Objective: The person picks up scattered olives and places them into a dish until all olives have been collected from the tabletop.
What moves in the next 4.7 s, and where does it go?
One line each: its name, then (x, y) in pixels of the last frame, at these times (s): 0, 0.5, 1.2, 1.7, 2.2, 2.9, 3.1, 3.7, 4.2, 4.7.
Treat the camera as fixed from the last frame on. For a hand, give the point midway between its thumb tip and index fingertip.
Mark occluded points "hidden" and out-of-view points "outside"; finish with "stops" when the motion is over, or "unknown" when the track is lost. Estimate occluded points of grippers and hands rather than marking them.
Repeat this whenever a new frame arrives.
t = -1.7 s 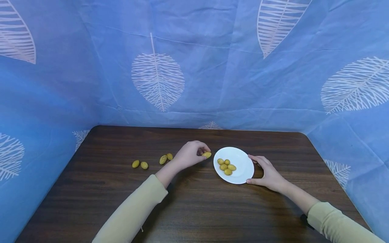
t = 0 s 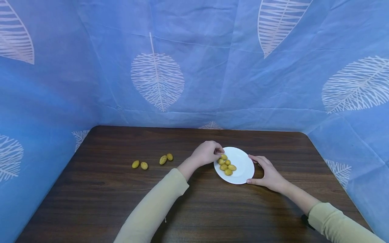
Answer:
yellow-green olive: (170, 157) (170, 157) (170, 157) (170, 157) (170, 157) (170, 156) (171, 155) (183, 152) (199, 153) (213, 156)
left hand: (227, 154) (215, 151) (193, 149) (181, 151) (177, 156) (176, 157) (177, 156) (189, 153) (205, 154) (219, 157)

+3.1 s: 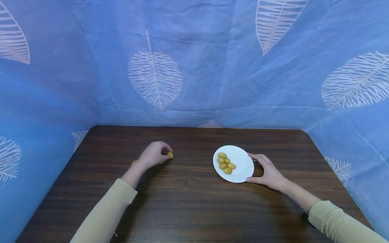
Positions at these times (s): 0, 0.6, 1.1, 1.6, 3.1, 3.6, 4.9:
yellow-green olive: (170, 155) (182, 151) (198, 152) (213, 155) (233, 159) (235, 162) (234, 162)
left hand: (176, 155) (188, 152) (204, 153) (219, 156) (240, 159) (239, 159) (200, 150)

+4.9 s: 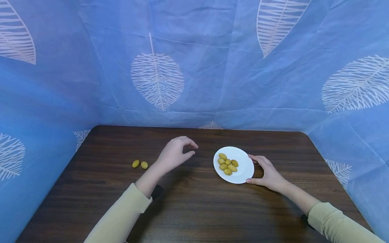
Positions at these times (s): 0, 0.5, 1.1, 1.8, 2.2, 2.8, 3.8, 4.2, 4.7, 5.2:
yellow-green olive: (163, 159) (163, 159) (163, 159) (163, 159) (163, 159) (175, 156) (208, 151) (219, 151) (227, 152) (229, 156)
left hand: (200, 150) (180, 151) (170, 156) (169, 159) (170, 159) (182, 157) (215, 152) (227, 151) (234, 153) (237, 156)

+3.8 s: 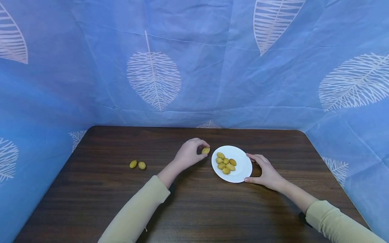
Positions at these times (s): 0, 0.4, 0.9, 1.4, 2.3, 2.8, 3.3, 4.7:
yellow-green olive: (205, 151) (217, 150) (225, 152) (227, 155) stops
left hand: (213, 151) (225, 151) (232, 152) (235, 155) (231, 151) (215, 147) (193, 147) (149, 163)

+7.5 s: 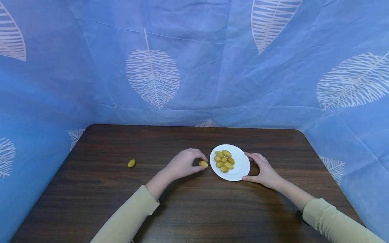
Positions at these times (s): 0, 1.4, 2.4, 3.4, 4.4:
yellow-green olive: (203, 164) (230, 169) stops
left hand: (211, 165) (237, 171) (236, 169) (201, 154) (155, 152)

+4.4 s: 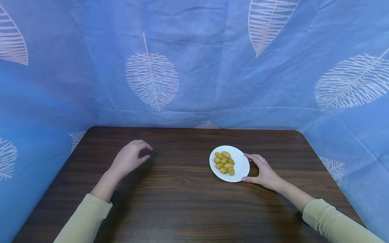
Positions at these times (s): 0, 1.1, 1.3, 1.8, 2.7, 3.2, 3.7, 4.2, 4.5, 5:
yellow-green olive: hidden (132, 165) (132, 165) (135, 164) (165, 158) (186, 154) (206, 154) (227, 157) (235, 160) (237, 164)
left hand: (155, 154) (140, 165) (139, 165) (143, 165) (173, 159) (193, 155) (215, 155) (235, 159) (243, 162) (245, 166)

